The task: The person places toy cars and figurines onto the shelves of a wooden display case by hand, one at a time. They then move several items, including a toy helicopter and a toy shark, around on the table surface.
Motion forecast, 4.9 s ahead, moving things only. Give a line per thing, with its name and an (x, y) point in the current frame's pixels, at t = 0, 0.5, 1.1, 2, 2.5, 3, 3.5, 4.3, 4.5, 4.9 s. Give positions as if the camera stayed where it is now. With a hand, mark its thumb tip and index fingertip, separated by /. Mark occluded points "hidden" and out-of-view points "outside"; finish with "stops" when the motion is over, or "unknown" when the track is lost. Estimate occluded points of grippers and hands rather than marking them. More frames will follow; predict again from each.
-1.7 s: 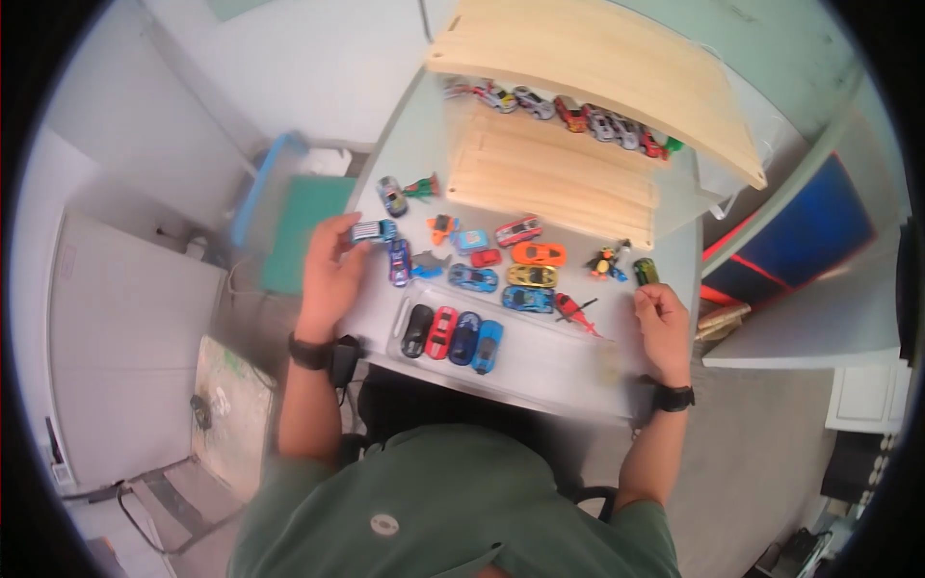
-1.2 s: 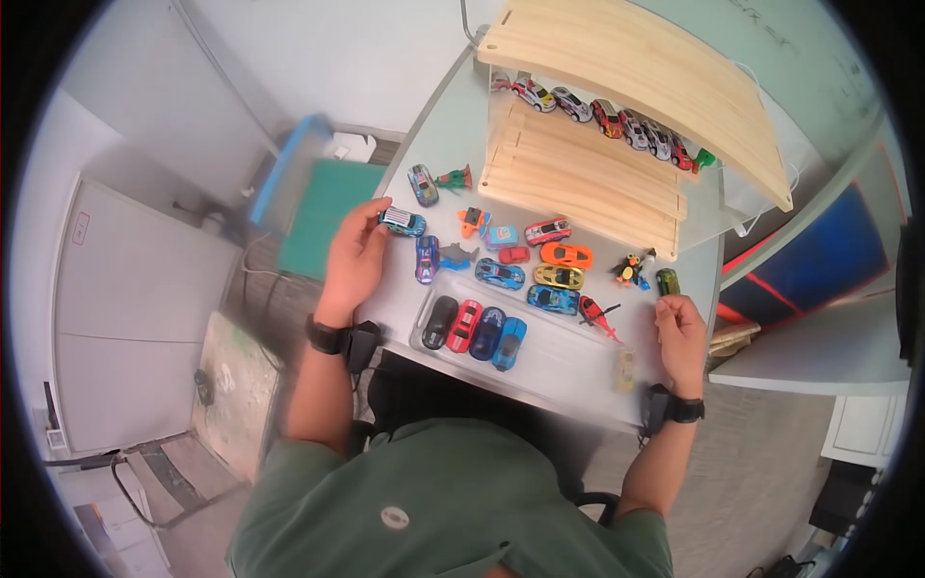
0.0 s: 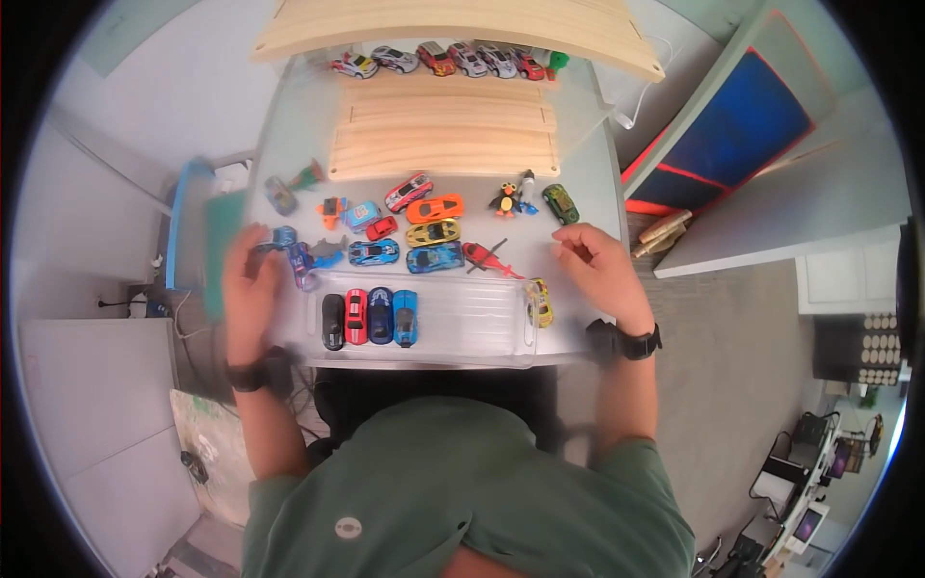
yellow toy race car with decals: (539, 302) (538, 292) (556, 271) (576, 260) (579, 259) (576, 249) (567, 246) (524, 248) (490, 249) (420, 283)
right hand: (557, 253)/(557, 240) (544, 321)/(544, 272) (568, 290)/(569, 262) (576, 284)/(594, 244) (575, 285)/(592, 238) (575, 270)/(583, 246) (579, 262)/(569, 239) (533, 272)/(560, 210) (507, 270)/(521, 200) (448, 295)/(418, 230)

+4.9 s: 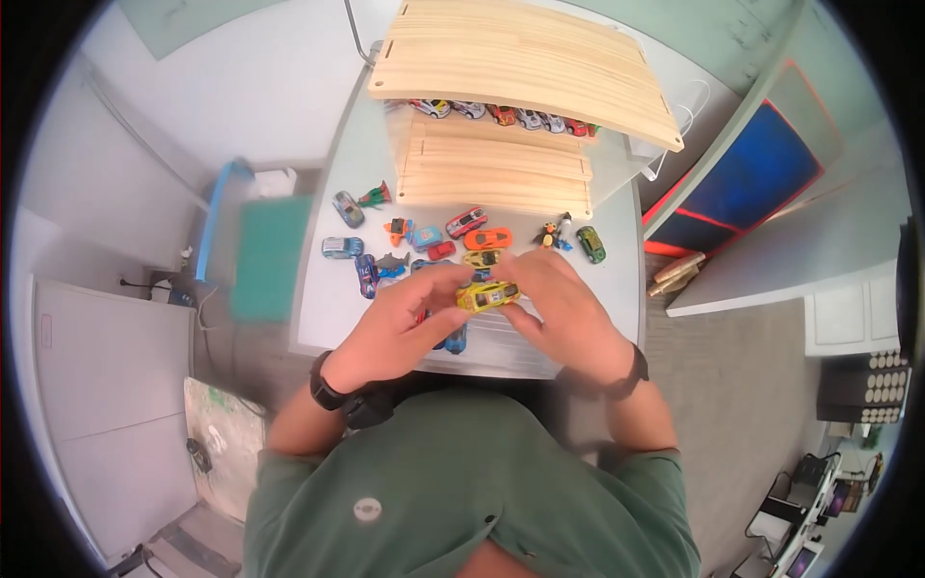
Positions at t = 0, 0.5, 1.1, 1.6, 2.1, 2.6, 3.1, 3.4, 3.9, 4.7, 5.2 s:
yellow toy race car with decals: (487, 296) (476, 289) (477, 285) (482, 284) (473, 270) (457, 212) (464, 184) (443, 153) (428, 145) stops
left hand: (457, 313)/(467, 272) (449, 306)/(453, 275) (463, 318)/(464, 273) (467, 313)/(470, 267) (460, 299)/(467, 256) (395, 267)/(394, 227) (322, 286)/(312, 265) (327, 286)/(315, 262) (329, 286)/(317, 261) (332, 286)/(322, 264) (332, 287)/(324, 265)
right hand: (509, 308)/(500, 255) (492, 309)/(499, 263) (486, 318)/(496, 256) (486, 320)/(496, 255) (473, 306)/(485, 238) (455, 242)/(472, 185) (461, 207)/(482, 170) (435, 169)/(460, 144) (419, 159)/(448, 140) (426, 163)/(449, 141) (428, 162)/(450, 139)

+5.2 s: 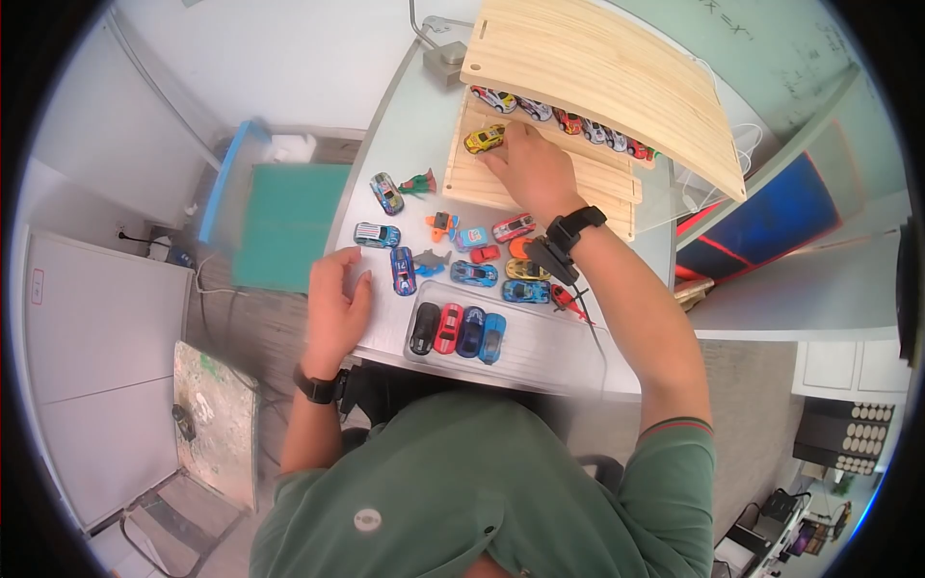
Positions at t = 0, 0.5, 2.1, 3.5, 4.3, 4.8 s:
right hand: (485, 157)/(510, 137) (500, 162)/(518, 145) (492, 159)/(515, 155) (503, 161)/(521, 143) stops

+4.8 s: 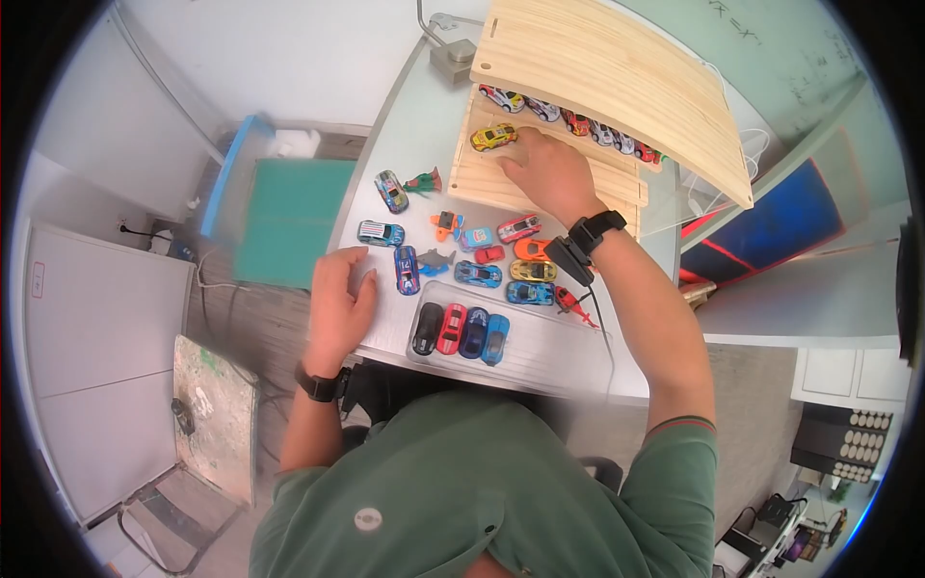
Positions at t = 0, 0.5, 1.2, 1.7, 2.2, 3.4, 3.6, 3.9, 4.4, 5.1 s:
right hand: (506, 162)/(525, 139) (504, 161)/(524, 135) (506, 162)/(523, 139) (504, 163)/(523, 141) (490, 157)/(523, 143) (491, 156)/(523, 144) (491, 157)/(524, 143) (492, 157)/(524, 143) (486, 157)/(524, 145) (479, 143)/(521, 137)

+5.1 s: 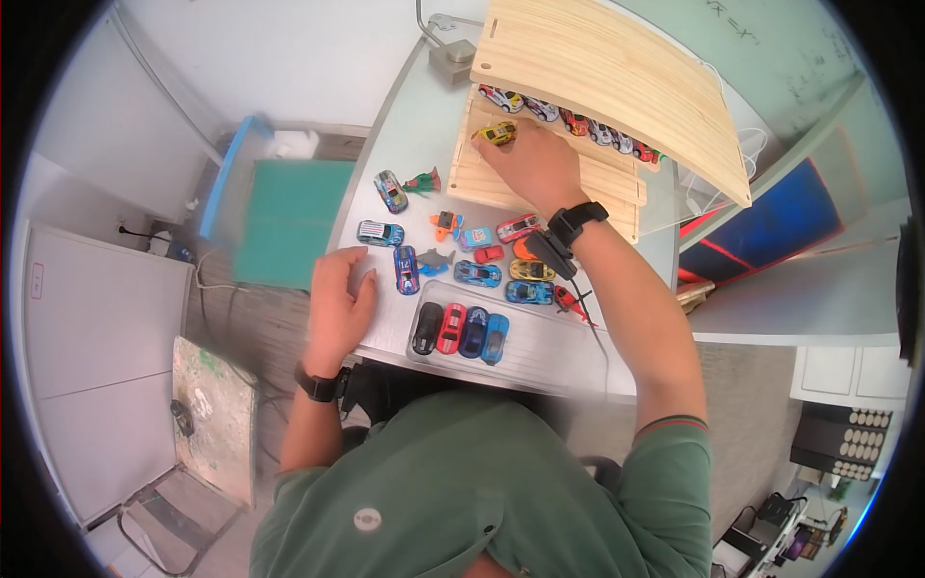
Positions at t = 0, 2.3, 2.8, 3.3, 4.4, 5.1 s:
right hand: (478, 143)/(520, 137) (499, 125)/(518, 146) (489, 141)/(519, 151) (486, 141)/(518, 149) (509, 135)/(526, 148) (631, 275)/(642, 298)

